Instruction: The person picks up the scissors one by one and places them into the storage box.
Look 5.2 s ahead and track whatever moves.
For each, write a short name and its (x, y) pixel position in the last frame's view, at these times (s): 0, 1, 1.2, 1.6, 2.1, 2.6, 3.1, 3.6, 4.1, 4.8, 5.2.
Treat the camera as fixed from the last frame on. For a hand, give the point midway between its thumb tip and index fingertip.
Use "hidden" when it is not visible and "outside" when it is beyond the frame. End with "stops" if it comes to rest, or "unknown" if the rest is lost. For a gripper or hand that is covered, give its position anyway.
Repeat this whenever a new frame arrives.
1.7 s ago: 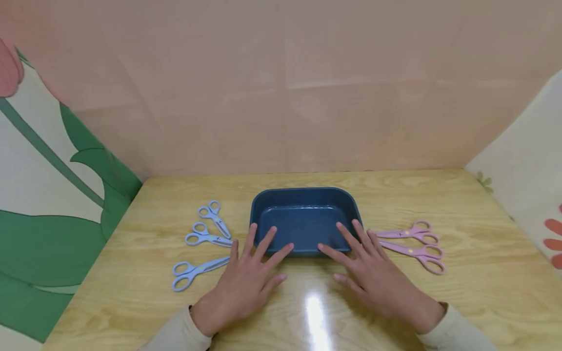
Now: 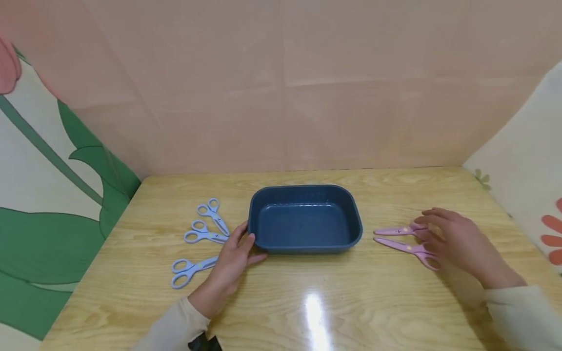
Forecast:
pink scissors: (407, 231) (405, 230) (405, 230) (407, 231) (409, 228) (407, 224) (404, 220) stops
right hand: (428, 233) (432, 230) (432, 230) (436, 230) (438, 228) (437, 222) (433, 221) stops

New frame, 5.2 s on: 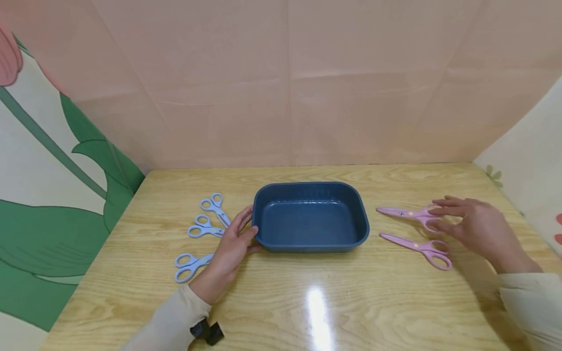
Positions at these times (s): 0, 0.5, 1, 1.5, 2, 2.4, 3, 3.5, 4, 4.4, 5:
pink scissors: (410, 214) (406, 210) (405, 204) (394, 203) (394, 200) (384, 200) (360, 209) (342, 214) (332, 219) (330, 223) (327, 226)
right hand: (441, 221) (437, 218) (437, 214) (426, 209) (428, 208) (418, 207) (392, 214) (372, 217) (360, 221) (356, 225) (353, 229)

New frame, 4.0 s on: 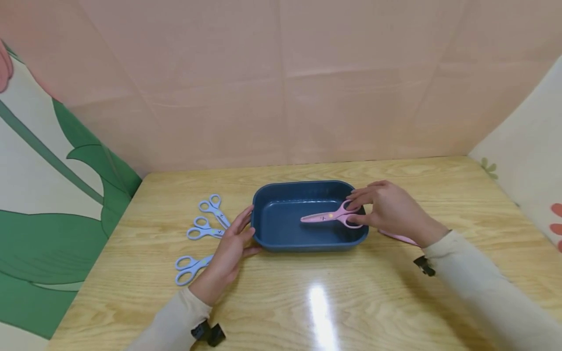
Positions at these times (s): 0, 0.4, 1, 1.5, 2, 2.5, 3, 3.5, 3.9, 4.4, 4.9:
pink scissors: (331, 216) (329, 221) (325, 224) (324, 228) stops
right hand: (358, 218) (355, 222) (352, 226) (350, 230) (350, 227) (365, 215) (402, 220) (433, 226) (444, 243) (441, 247) (431, 239)

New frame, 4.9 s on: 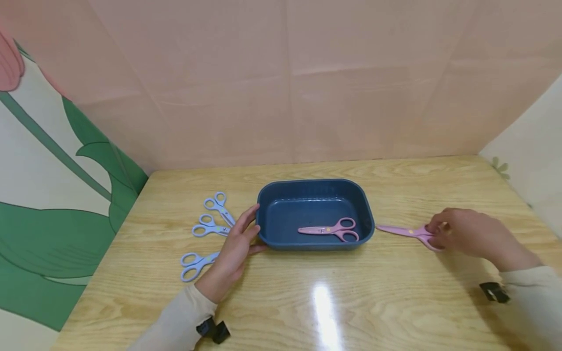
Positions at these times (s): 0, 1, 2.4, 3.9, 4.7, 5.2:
pink scissors: (412, 233) (411, 226) (401, 223) (395, 227) (410, 211) (405, 194)
right hand: (438, 239) (441, 227) (428, 220) (422, 230) (444, 218) (439, 200)

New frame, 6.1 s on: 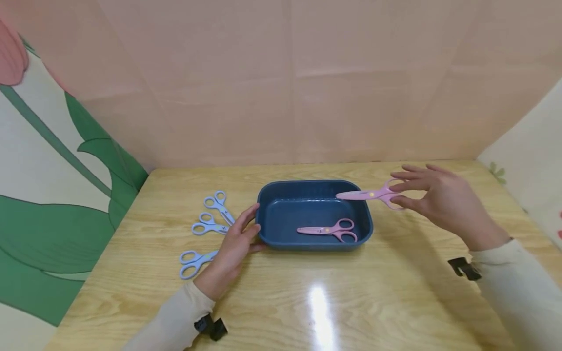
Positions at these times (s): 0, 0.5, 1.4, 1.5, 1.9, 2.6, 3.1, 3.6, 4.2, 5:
pink scissors: (371, 195) (354, 198) (343, 203) (342, 206) (340, 207) (334, 201) (330, 201) (321, 210) stops
right hand: (402, 199) (381, 200) (368, 205) (367, 207) (366, 208) (360, 201) (356, 199) (355, 200) (363, 193) (378, 205)

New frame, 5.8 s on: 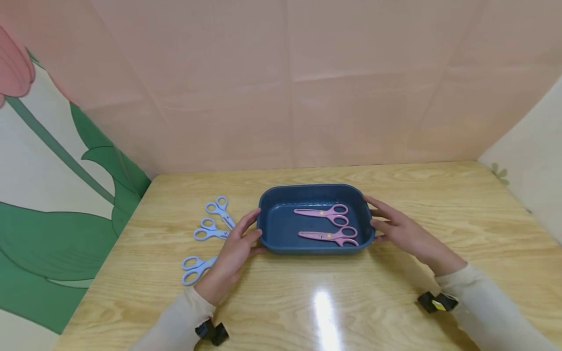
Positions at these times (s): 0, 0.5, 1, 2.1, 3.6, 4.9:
light blue scissors: (209, 263) (209, 263) (209, 263) (210, 265) (220, 251) (233, 249)
left hand: (270, 219) (243, 205) (227, 231) (198, 275) (213, 256) (230, 253)

